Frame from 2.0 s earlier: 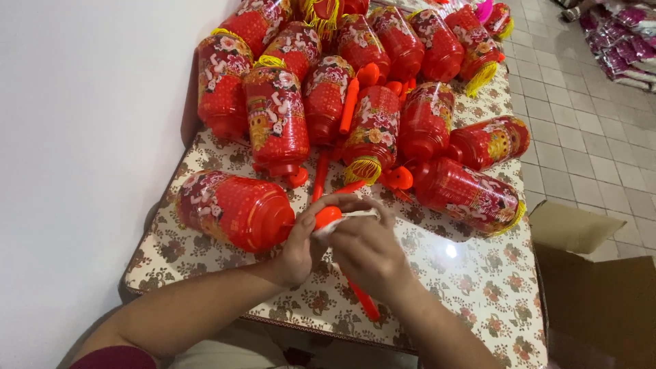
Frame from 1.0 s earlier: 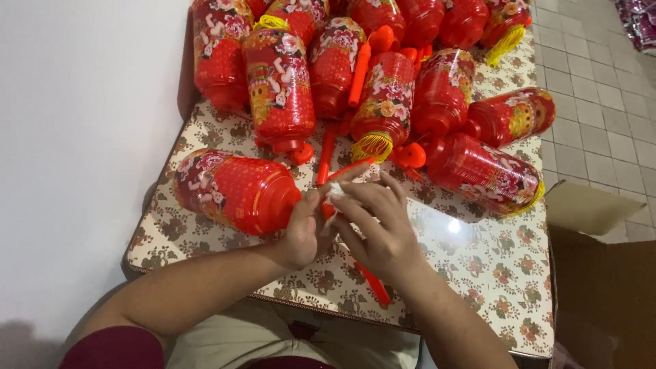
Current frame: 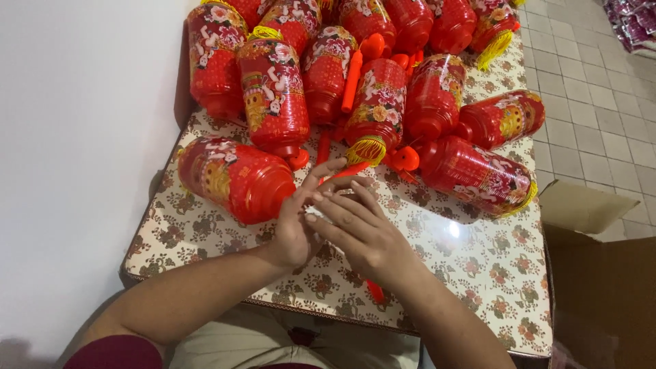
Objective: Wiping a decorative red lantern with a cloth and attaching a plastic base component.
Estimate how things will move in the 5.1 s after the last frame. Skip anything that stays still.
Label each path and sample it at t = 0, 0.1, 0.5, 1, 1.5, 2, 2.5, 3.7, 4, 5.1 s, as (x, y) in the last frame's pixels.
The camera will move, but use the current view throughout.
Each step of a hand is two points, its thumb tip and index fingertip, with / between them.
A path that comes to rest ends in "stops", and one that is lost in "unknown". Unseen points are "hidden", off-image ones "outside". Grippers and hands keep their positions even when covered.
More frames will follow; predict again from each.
round orange plastic cap: (316, 208) (316, 208) (316, 209) (316, 210) (315, 210) (321, 210) (320, 201) (326, 216) (316, 224) (323, 209)
small white cloth: (313, 212) (317, 215) (316, 230) (313, 210) (319, 221) (325, 217) (324, 215) (345, 210) (315, 210) (321, 220)
left hand: (302, 189)/(345, 160) (308, 191)/(343, 162) (293, 190)/(341, 161) (292, 204)/(335, 156) (290, 203)/(334, 155) (299, 201)/(345, 160) (293, 197)/(342, 159) (304, 196)/(344, 163) (298, 186)/(344, 163) (302, 197)/(343, 162)
right hand: (323, 229)/(306, 218) (323, 231)/(308, 225) (319, 240)/(308, 236) (319, 237)/(303, 218) (325, 231)/(305, 230) (328, 231)/(312, 228) (332, 228)/(311, 225) (362, 207)/(341, 203) (329, 224)/(309, 210) (330, 222)/(322, 219)

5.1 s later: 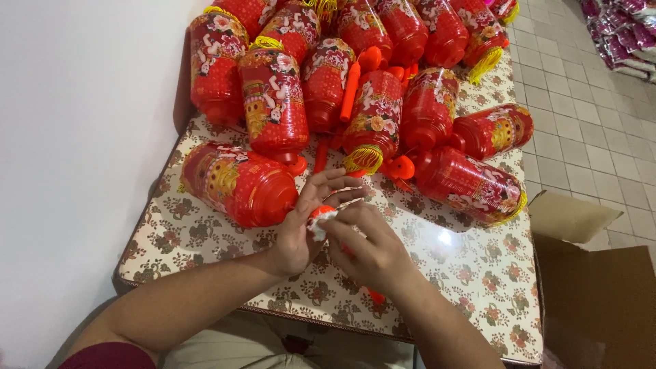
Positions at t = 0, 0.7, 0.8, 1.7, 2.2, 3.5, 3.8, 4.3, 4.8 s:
small white cloth: (320, 225) (348, 220) (369, 202) (326, 217) (328, 214) (359, 195) (376, 184) (372, 196) (361, 200)
right hand: (329, 228)/(321, 224) (356, 215)/(345, 208) (375, 210)/(371, 195) (326, 222)/(319, 218) (329, 217)/(323, 205) (351, 216)/(357, 181) (381, 195)/(386, 176) (364, 202)/(366, 184) (359, 203)/(356, 191)

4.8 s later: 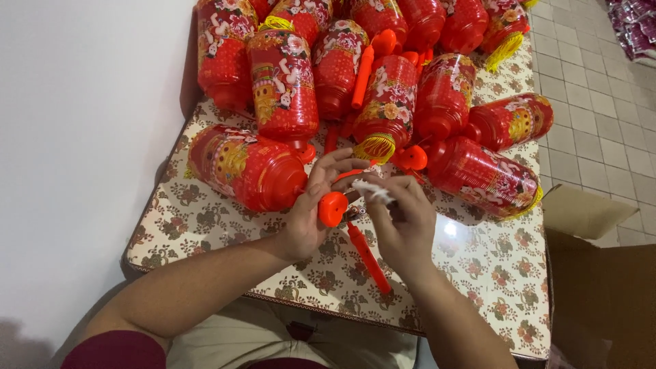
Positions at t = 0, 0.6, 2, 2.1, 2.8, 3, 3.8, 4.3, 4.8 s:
small white cloth: (373, 191) (337, 201) (339, 207) (343, 206) (338, 209) (330, 213) (331, 214) (330, 215) (338, 209)
left hand: (316, 188)/(348, 151) (310, 182)/(343, 149) (312, 188)/(351, 153) (310, 190)/(349, 156) (301, 189)/(348, 161) (304, 184)/(353, 163) (307, 187)/(355, 166) stops
right hand: (370, 193)/(368, 181) (338, 214)/(331, 196) (336, 209)/(338, 204) (341, 207)/(343, 197) (338, 207)/(335, 207) (328, 217)/(329, 218) (331, 217)/(329, 221) (329, 218)/(328, 220) (336, 213)/(334, 217)

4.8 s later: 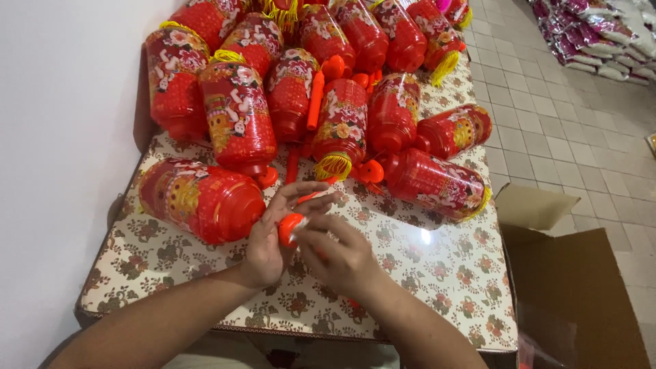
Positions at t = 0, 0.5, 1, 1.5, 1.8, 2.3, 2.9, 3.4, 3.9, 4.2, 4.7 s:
red decorative lantern: (202, 201) (202, 201) (202, 201) (202, 201) (202, 201) (202, 201) (211, 208) (208, 284) (300, 291) (298, 283) (296, 278)
round orange plastic cap: (290, 229) (288, 229) (288, 230) (289, 232) (287, 232) (282, 231) (304, 240) (359, 237) (374, 206) (371, 196) (354, 205)
small white cloth: (298, 230) (297, 228) (296, 231) (302, 222) (299, 223) (303, 231) (307, 241) hidden hidden hidden (375, 192)
left hand: (264, 215)/(313, 186) (266, 215)/(315, 186) (264, 215)/(314, 186) (274, 214)/(322, 192) (273, 215)/(319, 190) (261, 212)/(300, 172) (284, 236)/(314, 179) (334, 264)/(324, 184) (305, 213)/(337, 218) (280, 207)/(335, 200) (275, 217)/(336, 197)
right hand: (297, 234)/(295, 237) (298, 233)/(294, 236) (301, 231)/(295, 234) (300, 230)/(301, 227) (297, 234)/(298, 233) (284, 239)/(275, 219) (304, 235)/(293, 219) (344, 232)/(353, 219) (362, 212)/(374, 190) (362, 203)/(372, 181) (385, 198)/(367, 174)

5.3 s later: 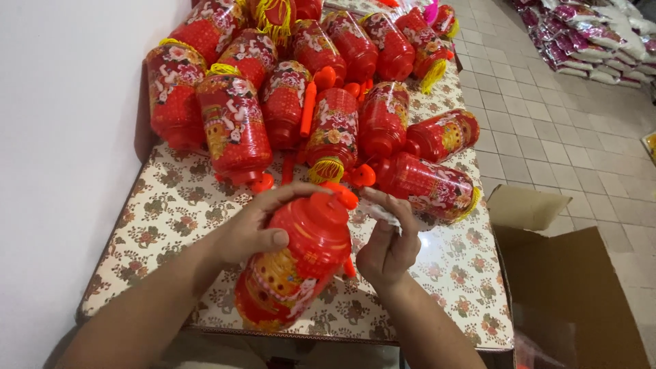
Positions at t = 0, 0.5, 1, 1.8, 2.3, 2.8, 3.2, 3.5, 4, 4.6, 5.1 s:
round orange plastic cap: (341, 195) (337, 194) (339, 198) (340, 199) (338, 199) (340, 200) (336, 197) (333, 194) (329, 194) (325, 189) (323, 186)
small white cloth: (381, 213) (343, 242) (336, 247) (337, 247) (336, 248) (340, 250) (341, 234) (337, 239) (337, 239) (325, 235) (334, 217)
orange plastic handle stick: (350, 268) hidden hidden hidden hidden hidden hidden (349, 256) (349, 255) (341, 258) (343, 250)
left hand: (296, 249)/(334, 197) (310, 258)/(333, 198) (308, 247)/(329, 200) (312, 247)/(332, 201) (310, 248)/(328, 201) (287, 242)/(320, 203) (278, 239)/(314, 199) (277, 240)/(316, 200) (278, 239)/(314, 202) (277, 234)/(311, 193) (272, 240)/(311, 187)
right hand: (389, 221)/(383, 196) (359, 237)/(335, 233) (351, 247)/(332, 234) (349, 246)/(332, 235) (348, 248)/(329, 234) (354, 256)/(334, 232) (356, 251)/(338, 216) (347, 267)/(336, 219) (349, 270)/(331, 224) (337, 283)/(324, 232) (348, 252)/(328, 203)

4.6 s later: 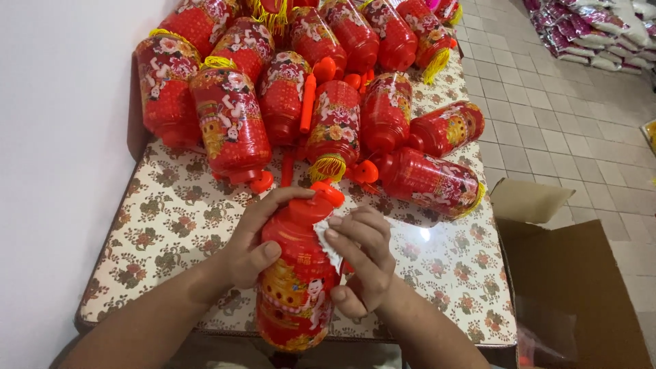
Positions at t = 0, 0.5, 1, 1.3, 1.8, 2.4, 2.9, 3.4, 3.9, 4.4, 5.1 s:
small white cloth: (328, 241) (337, 221) (338, 226) (321, 239) (316, 242) (327, 231) (334, 215) (328, 235) (308, 244) (314, 250) (336, 221)
orange plastic handle stick: (346, 268) (348, 260) (349, 252) (334, 276) (336, 272) (338, 267) (352, 244) hidden hidden hidden (350, 247)
right hand: (341, 291)/(327, 237) (352, 258)/(331, 206) (348, 282)/(343, 221) (337, 302)/(327, 244) (328, 305)/(321, 246) (335, 292)/(328, 235) (344, 268)/(335, 208) (333, 300)/(330, 236) (315, 305)/(311, 248) (325, 301)/(317, 255) (341, 273)/(337, 222)

